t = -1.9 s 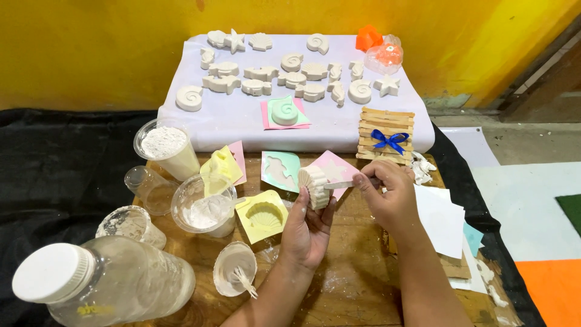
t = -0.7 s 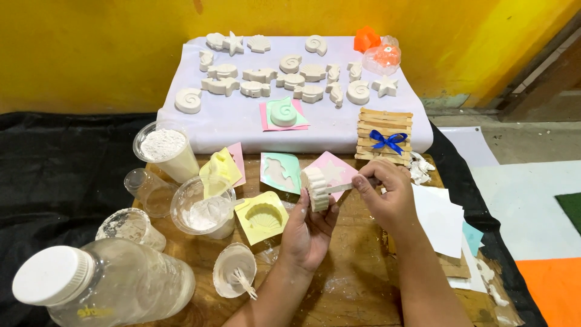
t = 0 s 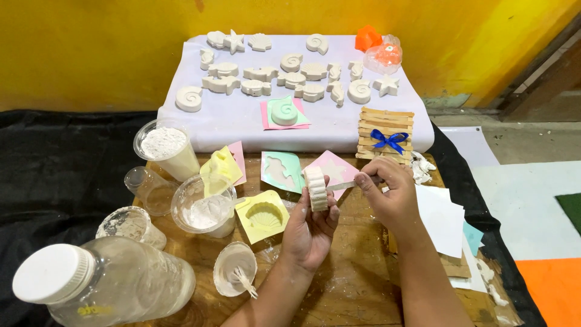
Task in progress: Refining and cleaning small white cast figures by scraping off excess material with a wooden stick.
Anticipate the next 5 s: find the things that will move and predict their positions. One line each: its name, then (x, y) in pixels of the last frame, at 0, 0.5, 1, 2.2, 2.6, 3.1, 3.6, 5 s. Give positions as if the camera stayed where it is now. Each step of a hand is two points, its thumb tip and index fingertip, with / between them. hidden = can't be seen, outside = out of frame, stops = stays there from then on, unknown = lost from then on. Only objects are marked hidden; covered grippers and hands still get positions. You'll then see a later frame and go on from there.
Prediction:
wooden scraping stick: (352, 183) (353, 184) (353, 184) (352, 188) (350, 187) (372, 165) (378, 168) (352, 183)
left hand: (304, 190)/(325, 180) (305, 191)/(328, 180) (307, 191)/(332, 178) (311, 191)/(330, 176) (310, 189)/(328, 174) (313, 189)/(327, 178) (314, 191)/(323, 176) (301, 188)/(304, 180)
right hand: (356, 172)/(358, 186) (355, 172)/(356, 186) (352, 172)/(350, 187) (352, 178)/(353, 190) (347, 180)/(349, 191) (342, 191)/(357, 189) (339, 193)/(359, 191) (352, 177)/(357, 191)

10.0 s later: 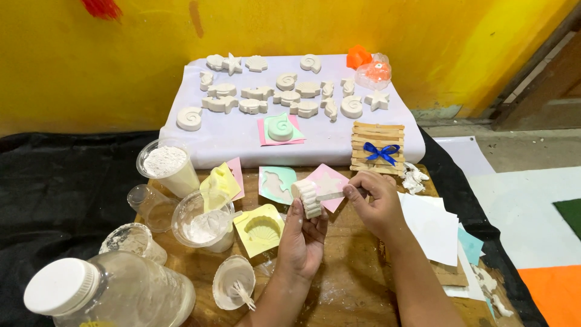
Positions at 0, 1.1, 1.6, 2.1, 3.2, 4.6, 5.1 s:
white plaster scallop shell cast: (307, 197) (305, 196) (304, 197) (311, 199) (344, 186) (323, 203) (324, 203)
wooden scraping stick: (343, 194) (342, 200) (345, 197) (342, 197) (364, 191) (353, 195) (351, 199)
left hand: (296, 201)/(305, 192) (294, 200)/(301, 192) (294, 201)/(300, 192) (303, 202)/(305, 192) (320, 204)/(318, 193) (315, 205)/(315, 191) (314, 204)/(313, 191)
right hand: (345, 186)/(348, 198) (343, 191)/(351, 202) (347, 187)/(354, 199) (345, 189)/(351, 201) (340, 194)/(362, 188) (351, 189)/(367, 200) (348, 193)/(359, 202)

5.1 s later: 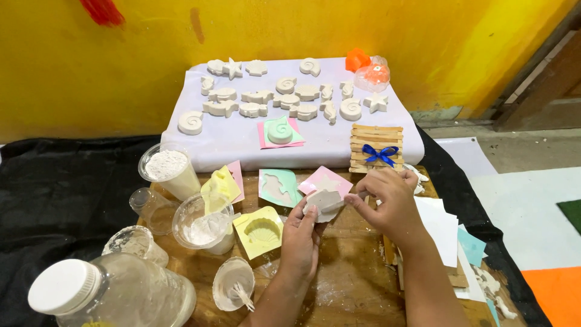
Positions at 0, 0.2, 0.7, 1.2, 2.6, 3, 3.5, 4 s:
white plaster scallop shell cast: (323, 205) (324, 206) (326, 207) (327, 209) (321, 204) (326, 204) (323, 201) (299, 202)
wooden scraping stick: (349, 201) (349, 202) (354, 199) (350, 205) (376, 175) (368, 172) (335, 236) (376, 186)
left hand: (313, 206)/(312, 194) (314, 206)/(315, 193) (316, 208)/(318, 195) (318, 209)/(318, 197) (314, 207)/(311, 195) (322, 209)/(313, 187) (296, 196)/(320, 199) (291, 203)/(285, 195)
right hand: (345, 195)/(357, 204) (345, 197)/(359, 206) (354, 192)/(364, 200) (350, 198)/(361, 206) (379, 177)/(379, 191) (334, 207)/(341, 190) (347, 204)/(345, 213) (374, 194)/(401, 211)

